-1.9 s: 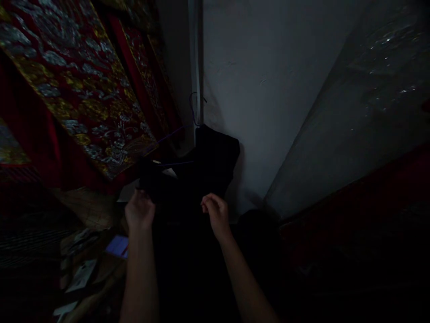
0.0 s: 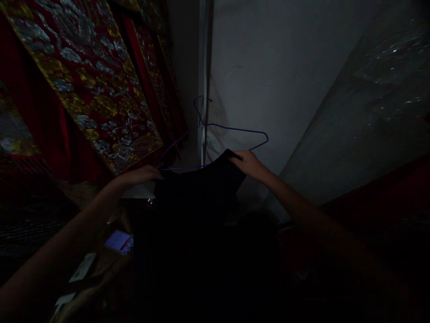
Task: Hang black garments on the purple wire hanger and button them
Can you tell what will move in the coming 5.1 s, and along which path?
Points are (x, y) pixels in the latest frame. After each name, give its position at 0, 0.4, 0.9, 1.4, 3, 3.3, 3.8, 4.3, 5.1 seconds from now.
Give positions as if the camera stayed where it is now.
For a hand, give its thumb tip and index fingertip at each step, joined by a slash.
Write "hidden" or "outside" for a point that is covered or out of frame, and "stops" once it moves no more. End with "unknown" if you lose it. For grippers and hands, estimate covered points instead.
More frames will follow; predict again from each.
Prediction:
black sleeveless garment: (198, 224) (199, 219) (205, 202) (204, 205) (196, 202) (199, 200) (196, 206) stops
purple wire hanger: (207, 143) (208, 140) (205, 132) (201, 132) (226, 133) (207, 134) (210, 136) stops
left hand: (164, 177)/(159, 182) (173, 148)/(180, 138) (168, 136)/(167, 135) (169, 136)/(169, 134) (160, 162)/(174, 167) (173, 183)/(170, 177) (183, 207)/(175, 200) (185, 210)/(180, 206) (179, 211)/(172, 206)
right hand: (228, 157)/(232, 164) (233, 156)/(231, 153) (248, 136)/(246, 145) unknown

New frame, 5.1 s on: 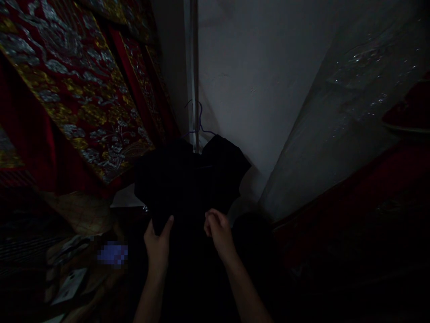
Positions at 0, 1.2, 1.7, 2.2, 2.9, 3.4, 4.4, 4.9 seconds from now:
black sleeveless garment: (191, 211) (196, 212) (178, 209) (197, 251) (204, 232) (197, 235) (201, 227) (204, 213)
left hand: (173, 216)/(166, 213) (195, 151)/(200, 149) (122, 157)/(120, 163) (172, 195)/(176, 196) (188, 218)/(187, 220) (185, 219)/(190, 212) (175, 150)/(179, 146) (168, 146)/(173, 147)
right hand: (206, 214)/(206, 222) (201, 147)/(199, 156) (199, 192)/(200, 200) (196, 217)/(201, 202) (225, 161)/(216, 155) (204, 156)/(200, 157) (235, 167)/(229, 162) unknown

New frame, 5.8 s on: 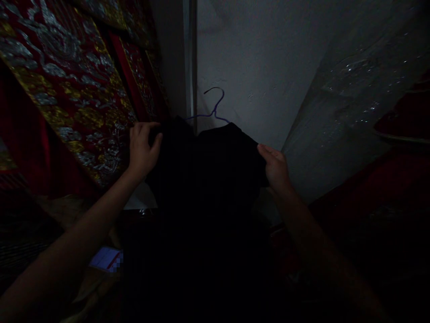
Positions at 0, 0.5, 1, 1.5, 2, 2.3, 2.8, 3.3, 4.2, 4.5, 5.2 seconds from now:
black sleeveless garment: (205, 202) (181, 236) (179, 231) (189, 200) (195, 207) (194, 207) (193, 210) (190, 210) (182, 214) (181, 220) (196, 264)
purple wire hanger: (212, 126) (178, 177) (160, 172) (180, 134) (189, 147) stops
left hand: (162, 135)/(162, 128) (188, 192)/(194, 190) (148, 160)/(144, 149) (181, 191)/(182, 183) (190, 224)/(194, 221) (197, 226)/(188, 209) (202, 236)/(201, 232) (196, 231)/(197, 232) (124, 145)/(130, 152) (146, 200)/(148, 203) (191, 203)/(193, 204)
right hand: (256, 143)/(252, 152) (199, 228)/(199, 229) (216, 164)/(216, 174) (226, 131)/(226, 142) unknown

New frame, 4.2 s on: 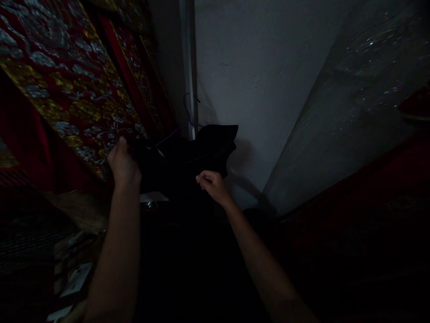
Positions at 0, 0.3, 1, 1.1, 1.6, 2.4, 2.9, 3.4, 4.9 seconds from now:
black sleeveless garment: (185, 206) (185, 213) (200, 254) (201, 252) (194, 221) (189, 227) (194, 226) (191, 226) (203, 192)
purple wire hanger: (189, 137) (189, 137) (189, 137) (189, 137) (189, 137) (189, 137) (194, 142) (194, 142) (179, 125)
left hand: (123, 139)/(129, 146) (150, 193)/(151, 196) (193, 196)/(195, 197) (191, 200)/(196, 194) (170, 210)/(167, 214) (154, 190)/(140, 204) (155, 176)/(158, 176) (167, 145)/(168, 140) (169, 131)/(168, 133)
right hand: (195, 177)/(198, 183) (203, 192)/(202, 200) (203, 207)/(198, 208) (206, 205)/(204, 210) (212, 148)/(214, 155) (205, 155)/(204, 159) (212, 155)/(219, 163) (208, 178)/(209, 162) (273, 98)/(235, 114)

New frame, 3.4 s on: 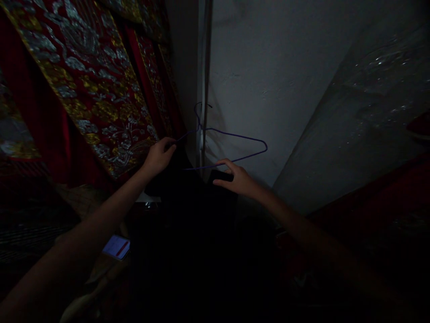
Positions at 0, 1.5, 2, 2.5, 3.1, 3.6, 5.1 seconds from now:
black sleeveless garment: (195, 229) (208, 195) (190, 218) (191, 200) (200, 201) (203, 210) (202, 207)
purple wire hanger: (205, 146) (192, 130) (192, 159) (220, 141) (217, 135) (209, 141) (209, 141)
left hand: (176, 147)/(177, 143) (179, 134)/(178, 136) (207, 143)/(215, 155) (172, 169)/(182, 173) (180, 201)/(177, 199) (171, 211)/(178, 207) (216, 225)/(214, 229)
right hand: (214, 183)/(215, 166) (285, 110)/(245, 123) unknown

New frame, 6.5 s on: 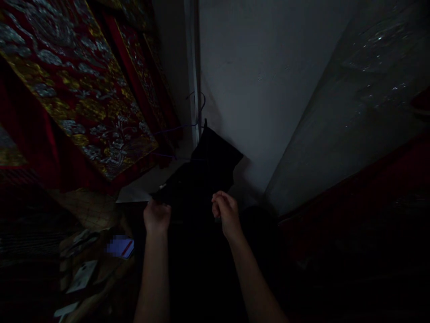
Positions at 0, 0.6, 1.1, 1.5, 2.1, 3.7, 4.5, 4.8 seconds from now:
black sleeveless garment: (195, 215) (207, 251) (212, 226) (211, 229) (208, 224) (208, 205) (178, 228) (182, 231)
purple wire hanger: (196, 139) (196, 139) (196, 139) (196, 139) (213, 141) (201, 136) (170, 176) (153, 173)
left hand: (158, 193)/(162, 188) (204, 189)/(206, 189) (204, 211)/(204, 209) (197, 220)/(200, 213) (164, 179)/(162, 177) (159, 146)/(162, 144) (184, 187)/(178, 196) (156, 153)/(151, 161)
right hand: (215, 194)/(213, 201) (206, 193)/(202, 194) (214, 147)/(209, 152) (222, 154)/(228, 164) (232, 156)/(243, 166) (252, 139)/(239, 148) (219, 188)/(212, 183) (223, 170)/(216, 173)

